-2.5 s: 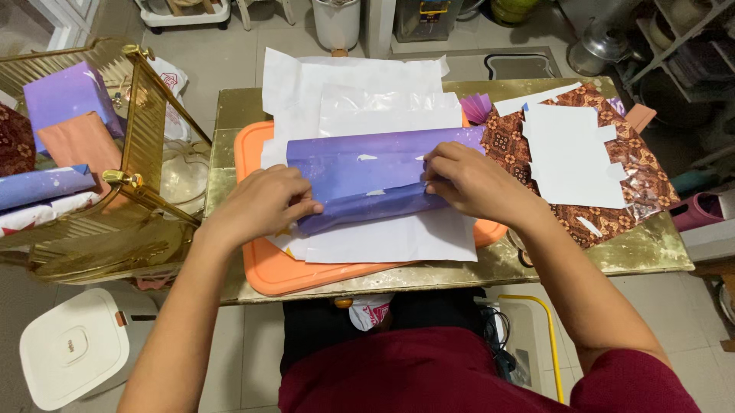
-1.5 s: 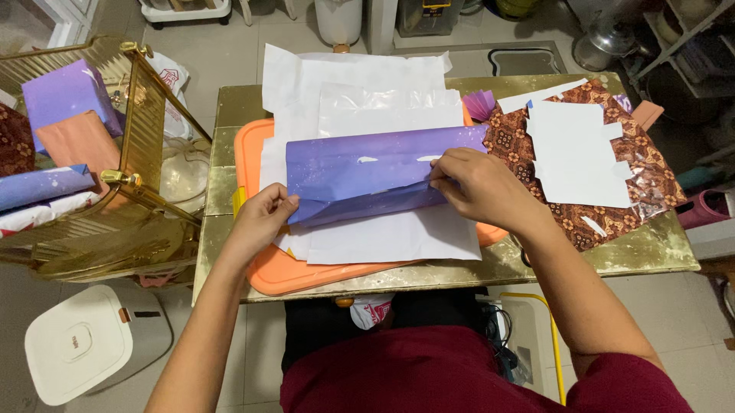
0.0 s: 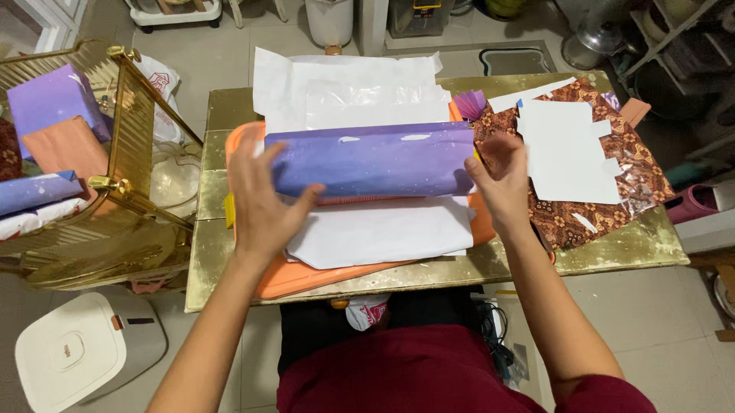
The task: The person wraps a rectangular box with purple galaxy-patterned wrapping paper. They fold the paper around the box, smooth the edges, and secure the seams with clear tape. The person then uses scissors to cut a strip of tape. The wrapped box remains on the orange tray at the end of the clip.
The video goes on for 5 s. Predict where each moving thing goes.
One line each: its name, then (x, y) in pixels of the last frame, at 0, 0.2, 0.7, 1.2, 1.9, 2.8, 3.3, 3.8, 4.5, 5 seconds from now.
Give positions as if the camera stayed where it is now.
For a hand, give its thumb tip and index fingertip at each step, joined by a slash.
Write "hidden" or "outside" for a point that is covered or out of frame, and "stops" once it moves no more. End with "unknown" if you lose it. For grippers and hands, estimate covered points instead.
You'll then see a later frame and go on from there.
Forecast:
left hand: (324, 186)/(280, 144) (344, 214)/(353, 144) (340, 189)/(374, 158) (340, 192)/(371, 161) (351, 197)/(374, 160) (356, 193)/(350, 172) (334, 185)/(342, 154) (335, 181)/(338, 159) (260, 181)/(247, 179) (306, 192)/(285, 163)
right hand: (466, 158)/(490, 133) (422, 195)/(442, 134) (407, 198)/(389, 164) (394, 214)/(391, 170) (394, 275)/(387, 247) (397, 178)/(397, 176) (419, 175)/(417, 165) (438, 170)/(439, 156) (409, 177)/(411, 169) (407, 176)/(411, 168)

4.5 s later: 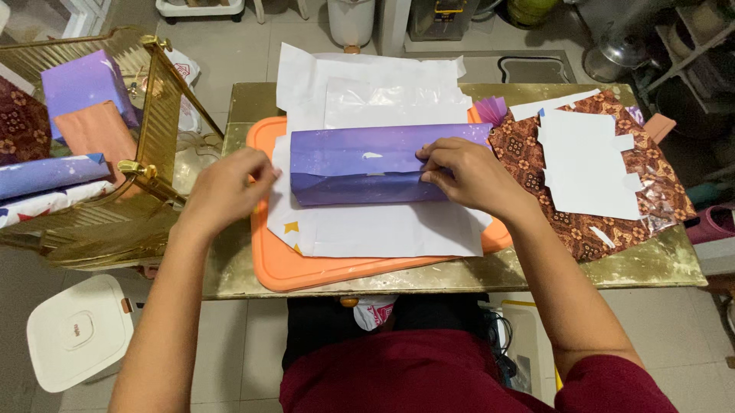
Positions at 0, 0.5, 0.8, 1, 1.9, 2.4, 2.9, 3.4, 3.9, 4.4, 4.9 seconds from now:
left hand: (279, 176)/(266, 173) (323, 189)/(304, 159) (315, 183)/(302, 164) (311, 175)/(299, 164) (399, 160)/(407, 133) (406, 161)/(407, 136) (392, 202)/(409, 132) (387, 184)/(404, 119) (387, 190)/(409, 128) (388, 192)/(386, 147) (396, 173)/(391, 160)
right hand: (426, 180)/(429, 172) (424, 178)/(429, 171) (423, 175)/(431, 169) (423, 173)/(431, 169) (488, 167)/(492, 142) (474, 199)/(466, 187) (461, 179)/(465, 177) (401, 269)/(400, 237) (401, 272)/(399, 242) (433, 216)/(426, 209) (431, 162)/(431, 157)

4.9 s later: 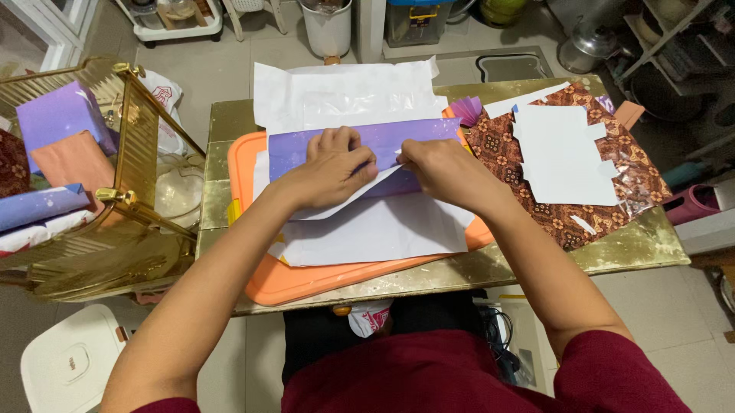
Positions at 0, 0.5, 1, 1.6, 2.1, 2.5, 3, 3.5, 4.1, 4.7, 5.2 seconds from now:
left hand: (377, 179)/(372, 165) (326, 168)/(318, 163) (316, 165)/(303, 158) (316, 166)/(304, 162) (316, 166)/(305, 160) (319, 167)/(306, 160) (279, 176)/(269, 181) (351, 176)/(332, 128) (372, 176)/(361, 123) (365, 155)/(355, 146) (365, 153)/(368, 145)
right hand: (411, 165)/(410, 160) (406, 158)/(409, 149) (418, 152)/(419, 146) (460, 156)/(453, 143) (471, 155)/(471, 161) (380, 184)/(376, 159) (373, 184)/(368, 161) (375, 184)/(367, 162) (395, 156)/(404, 150) (393, 155)/(401, 149) (404, 161)/(408, 155)

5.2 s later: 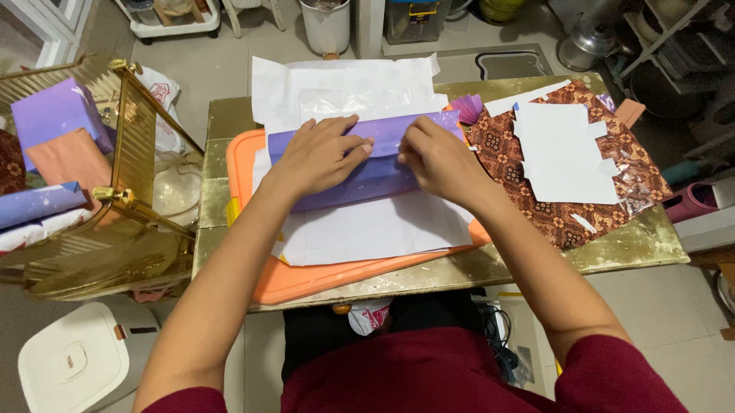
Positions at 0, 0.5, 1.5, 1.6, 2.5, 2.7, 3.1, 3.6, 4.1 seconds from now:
small piece of clear tape: hidden hidden hidden hidden (343, 296) (340, 302) (399, 202) (398, 194) (394, 190)
left hand: (365, 153)/(369, 145) (355, 194)/(367, 143) stops
right hand: (405, 160)/(408, 154) (406, 201)/(409, 174) (435, 174)/(467, 139) (440, 182)/(471, 139) (345, 292)/(348, 302) (346, 298)/(349, 300) (400, 215)/(405, 210) (399, 195)/(409, 194) (390, 192)/(409, 193)

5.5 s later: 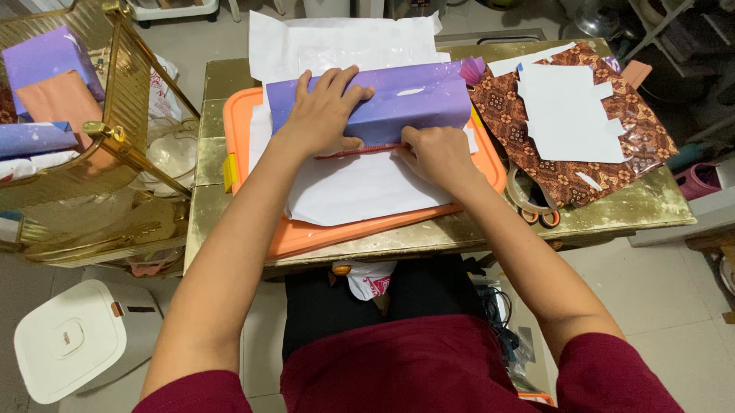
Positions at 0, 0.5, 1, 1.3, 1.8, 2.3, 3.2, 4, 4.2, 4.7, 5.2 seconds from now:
left hand: (355, 149)/(367, 90) (354, 150)/(368, 92) (355, 150)/(367, 91) (355, 150)/(368, 92) (359, 151)/(370, 94) (346, 157)/(376, 93) (359, 152)/(373, 89) (358, 151)/(355, 96) (362, 134)/(349, 106) (333, 121)/(343, 97) (334, 117)/(340, 95)
right hand: (394, 152)/(412, 147) (395, 148)/(414, 149) (393, 144)/(413, 145) (396, 143)/(421, 144) (395, 145)/(418, 147) (400, 144)/(426, 147) (420, 188)/(410, 186) (417, 133)/(406, 128) (403, 120)/(402, 113) (399, 108)/(404, 100) (430, 92)/(435, 86)

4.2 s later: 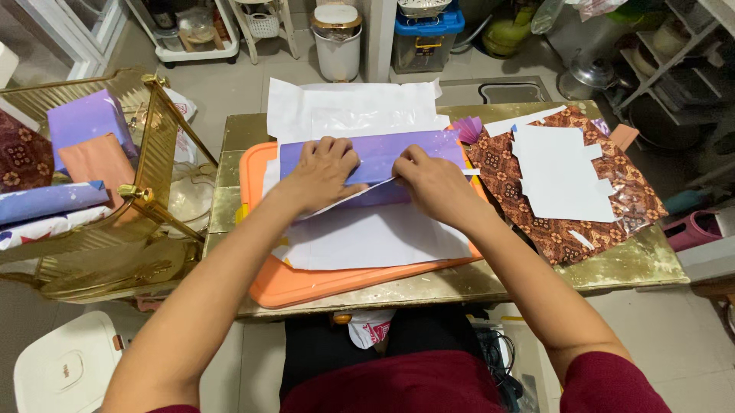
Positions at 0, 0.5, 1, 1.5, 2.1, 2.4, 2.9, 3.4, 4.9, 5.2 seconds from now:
left hand: (364, 191)/(353, 164) (337, 182)/(346, 159) (338, 178)/(344, 157) (335, 174)/(333, 170) (300, 202)/(287, 187) (290, 181)/(280, 182) (305, 194)/(275, 170) (325, 174)/(305, 142) (361, 164)/(363, 152) (361, 163)/(363, 153)
right hand: (402, 182)/(400, 176) (398, 171)/(403, 164) (426, 156)/(431, 150) (400, 178)/(396, 166) (387, 203)/(375, 173) (391, 204)/(377, 174) (391, 205)/(377, 175) (393, 204)/(377, 175) (351, 307)/(346, 308) (326, 304)/(323, 303)

